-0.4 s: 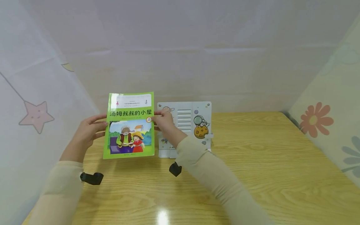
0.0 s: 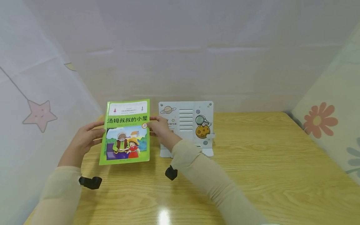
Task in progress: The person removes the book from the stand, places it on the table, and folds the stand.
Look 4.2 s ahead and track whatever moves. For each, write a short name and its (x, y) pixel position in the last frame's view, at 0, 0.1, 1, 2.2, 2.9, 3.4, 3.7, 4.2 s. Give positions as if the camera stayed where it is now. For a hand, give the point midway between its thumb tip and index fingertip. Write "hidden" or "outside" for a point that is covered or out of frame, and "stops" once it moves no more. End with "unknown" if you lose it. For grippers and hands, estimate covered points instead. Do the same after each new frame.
green children's book: (127, 131) (126, 133) (123, 146) (125, 148) stops
left hand: (109, 126) (108, 128) (107, 141) (111, 143) (110, 143) (104, 138) (106, 132) (116, 123)
right hand: (150, 121) (149, 124) (146, 139) (148, 143) (147, 144) (146, 141) (144, 136) (148, 125)

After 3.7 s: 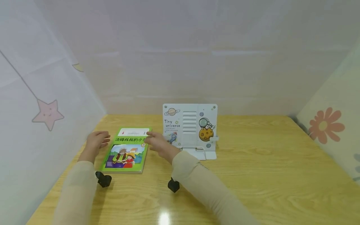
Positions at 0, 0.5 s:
left hand: (110, 132) (120, 123)
right hand: (148, 137) (152, 126)

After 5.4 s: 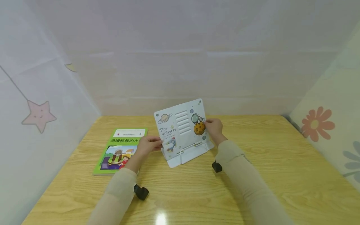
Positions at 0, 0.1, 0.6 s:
left hand: (166, 141) (166, 143) (170, 148)

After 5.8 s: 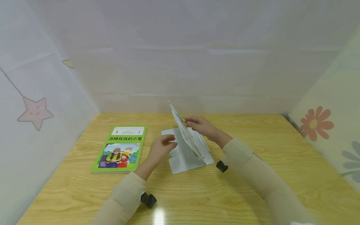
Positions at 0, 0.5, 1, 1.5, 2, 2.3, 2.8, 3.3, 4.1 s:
white folding book stand: (187, 141) (187, 141) (186, 141) (185, 141) (185, 140) (190, 139) (193, 138) stops
right hand: (189, 122) (192, 134) (194, 149) (196, 150) (197, 149) (206, 147) (211, 145) (215, 144) (215, 144)

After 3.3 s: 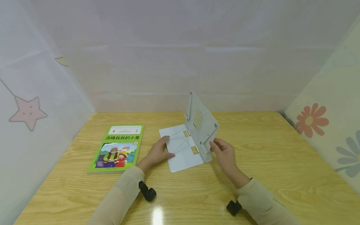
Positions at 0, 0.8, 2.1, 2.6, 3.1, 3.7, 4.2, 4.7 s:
white folding book stand: (193, 137) (193, 137) (188, 138) (184, 138) (180, 139) (179, 139) (177, 142) (176, 145)
right hand: (214, 142) (213, 143) (203, 145) (197, 148) (192, 151) (186, 156) (182, 161) (179, 164)

